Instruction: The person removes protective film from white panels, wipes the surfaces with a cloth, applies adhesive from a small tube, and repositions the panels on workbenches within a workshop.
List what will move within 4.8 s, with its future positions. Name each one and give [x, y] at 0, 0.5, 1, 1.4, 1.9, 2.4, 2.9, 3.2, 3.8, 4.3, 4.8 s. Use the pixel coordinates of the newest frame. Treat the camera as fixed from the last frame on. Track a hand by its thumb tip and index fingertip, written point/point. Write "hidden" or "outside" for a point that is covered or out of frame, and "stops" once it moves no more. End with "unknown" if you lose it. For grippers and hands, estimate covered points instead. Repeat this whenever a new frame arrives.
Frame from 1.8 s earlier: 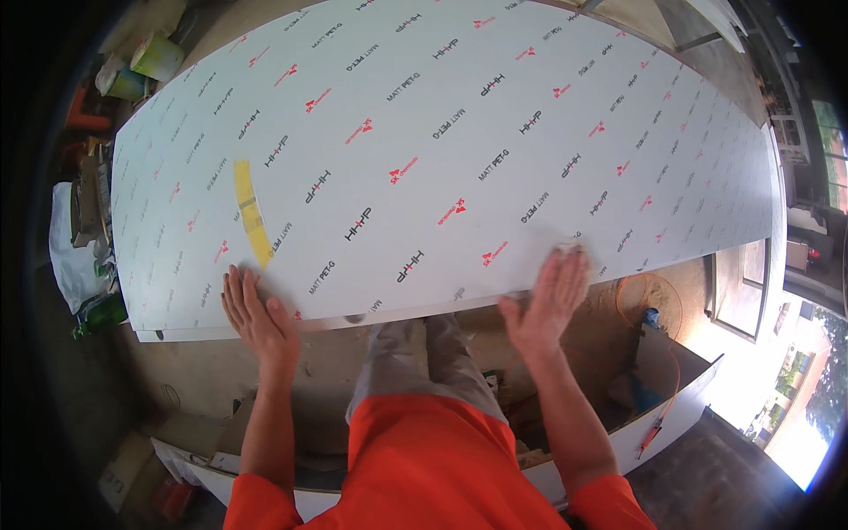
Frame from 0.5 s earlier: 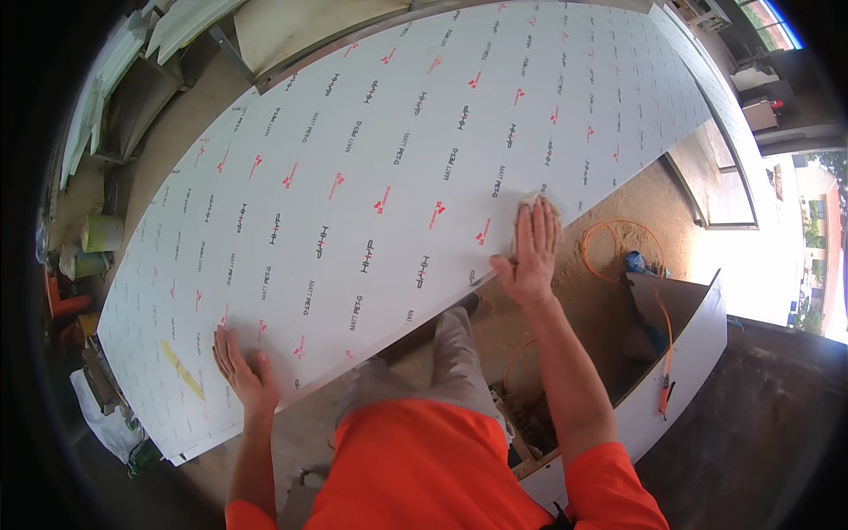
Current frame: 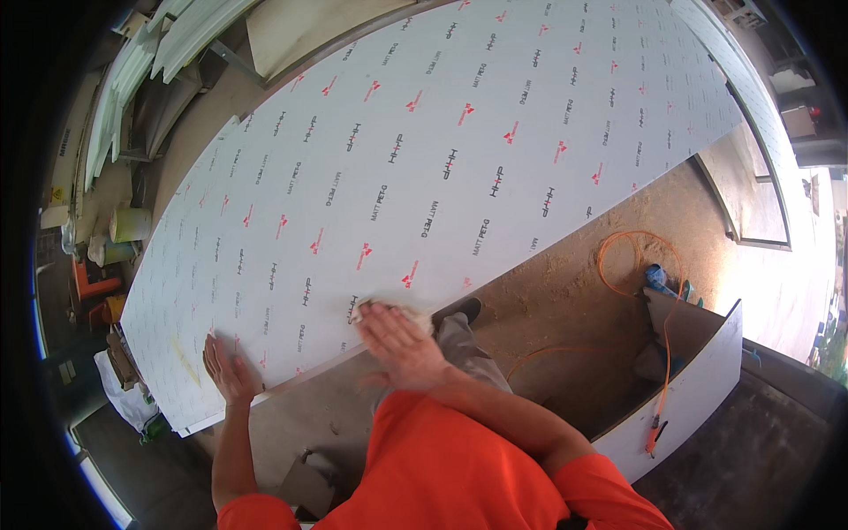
beige wiping cloth: [395, 315] [609, 178] [702, 134] [737, 116] [721, 125] [696, 48] [669, 6] outside [656, 4] [651, 6] [647, 3]
left hand: [237, 361]/[218, 341] [440, 346]/[426, 304] [548, 189]/[535, 144] [538, 193]/[514, 155] [531, 197]/[516, 158] [590, 174]/[568, 138] [610, 177]/[581, 143] [610, 173]/[572, 143] [617, 173]/[582, 143] [610, 180]/[578, 153] [614, 174]/[583, 149]
right hand: [378, 363]/[385, 306] [571, 220]/[604, 184] [676, 144]/[697, 134] [719, 120]/[732, 118] [703, 134]/[710, 119] [685, 55]/[693, 49] [642, 4]/outside [593, 7]/outside [661, 7]/[660, 6] [643, 6]/[645, 6] outside/[646, 3]

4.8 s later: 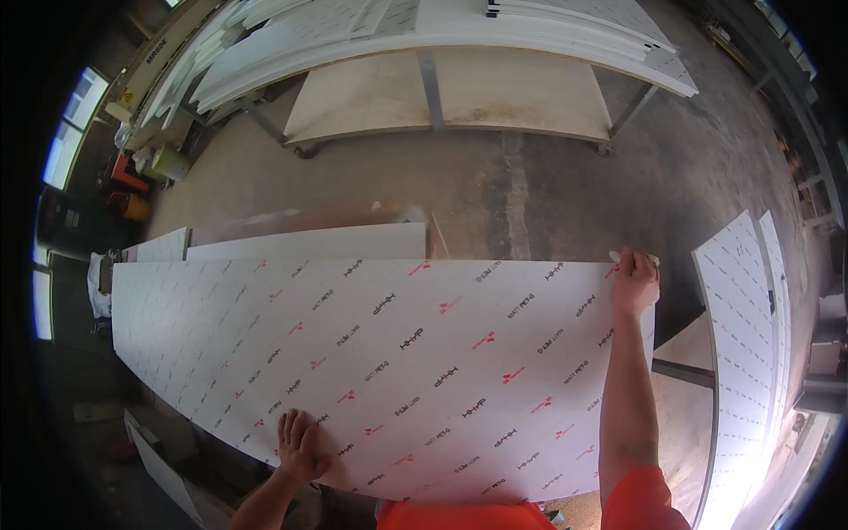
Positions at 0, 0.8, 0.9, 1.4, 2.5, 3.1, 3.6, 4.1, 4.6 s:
beige wiping cloth: [625, 258] [600, 255] [609, 262] [259, 246] [163, 261] [136, 258] [129, 288] [126, 316] [119, 340]
left hand: [330, 455]/[313, 425] [339, 451]/[322, 421] [341, 451]/[323, 421] [329, 460]/[316, 433] [148, 377]/[139, 369] [136, 352]/[131, 343] [125, 356]/[122, 347] [123, 317]/[125, 317] [117, 310]/[118, 309]
right hand: [623, 252]/[624, 258] [562, 262]/[576, 247] [564, 259]/[582, 244] [226, 266]/[244, 231] [151, 275]/[159, 247] [131, 271]/[134, 249] [129, 268]/[130, 248] [130, 338]/[127, 317] [126, 373]/[127, 365]

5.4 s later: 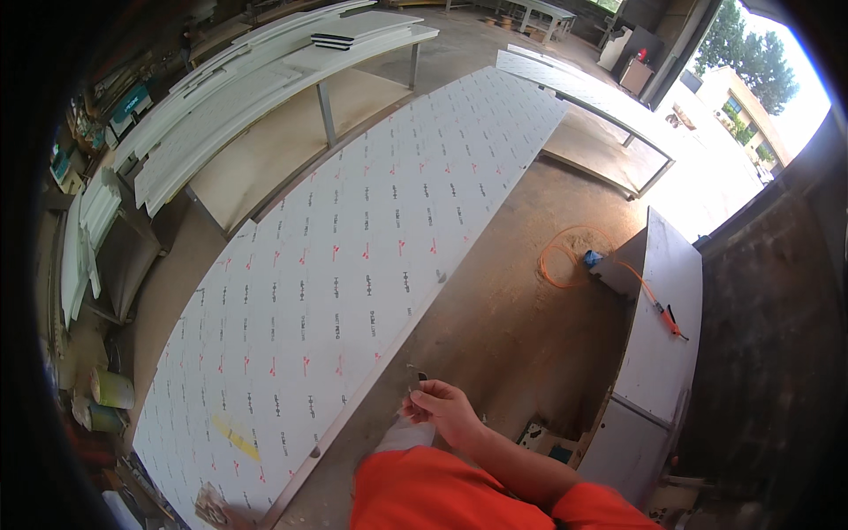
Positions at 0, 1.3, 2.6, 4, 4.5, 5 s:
beige wiping cloth: [223, 510] [413, 163] [417, 156] [427, 147] stops
small metal scraper blade: [415, 379] [564, 123] [530, 160] [487, 219] [456, 262] [497, 158]
left hand: [220, 508]/[202, 511] [398, 173]/[391, 168] [403, 170]/[396, 163] [412, 161]/[405, 154] [415, 161]/[409, 155] [420, 165]/[415, 158]
right hand: [417, 393]/[413, 393] [567, 125]/[568, 125] [534, 167]/[534, 160] [497, 226]/[496, 217] [472, 270]/[467, 257] [502, 166]/[501, 165]

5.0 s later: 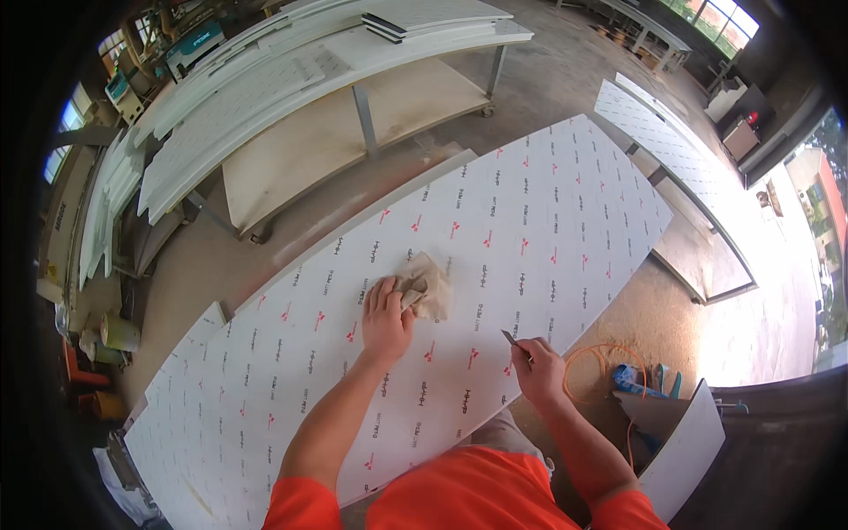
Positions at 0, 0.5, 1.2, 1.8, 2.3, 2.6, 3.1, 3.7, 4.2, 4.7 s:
long white panel with printed film and yellow tape: [384, 364] [384, 364] [384, 364] [384, 364] [384, 364] [384, 364] [384, 364] [380, 358] [332, 382] [332, 378]
beige wiping cloth: [423, 286] [341, 261] [311, 286] [293, 301] [323, 301] [350, 296] [363, 295] [446, 453] [407, 478] [443, 443]
small metal scraper blade: [511, 341] [363, 225] [521, 135] [577, 119] [570, 117] [567, 120] [562, 126] [432, 177] [448, 189] hidden
left hand: [401, 311]/[395, 298] [329, 284]/[321, 275] [303, 302]/[285, 291] [301, 312]/[282, 306] [330, 314]/[310, 320] [354, 308]/[331, 312] [370, 309]/[349, 311] [459, 459]/[452, 462] [417, 465]/[421, 466] [455, 430]/[454, 425]
right hand: [512, 358]/[513, 356] [374, 230]/[377, 230] [524, 136]/[523, 137] [582, 121]/[582, 123] [576, 120]/[575, 122] [577, 119]/[576, 121] [569, 131]/[569, 130] [441, 169]/[436, 171] [454, 191]/[451, 179] [487, 181]/[486, 170]

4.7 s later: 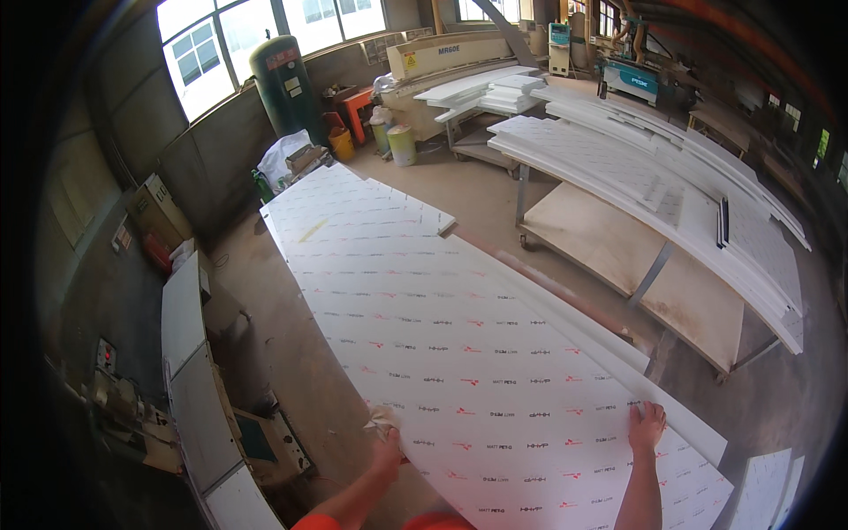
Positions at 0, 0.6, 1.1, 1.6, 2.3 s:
long white panel with printed film and yellow tape: [431, 338] [471, 394] [484, 407] [482, 406] [494, 426]
beige wiping cloth: [382, 421] [342, 418] [335, 397] [339, 407] [335, 410]
left hand: [394, 431]/[399, 433] [348, 416]/[364, 412] [346, 395]/[359, 397] [350, 408]/[364, 409] [347, 409]/[362, 411]
right hand: [634, 411]/[645, 406] [698, 463]/[699, 474] [643, 450]/[655, 446] [649, 453]/[658, 455] [696, 476]/[703, 484]

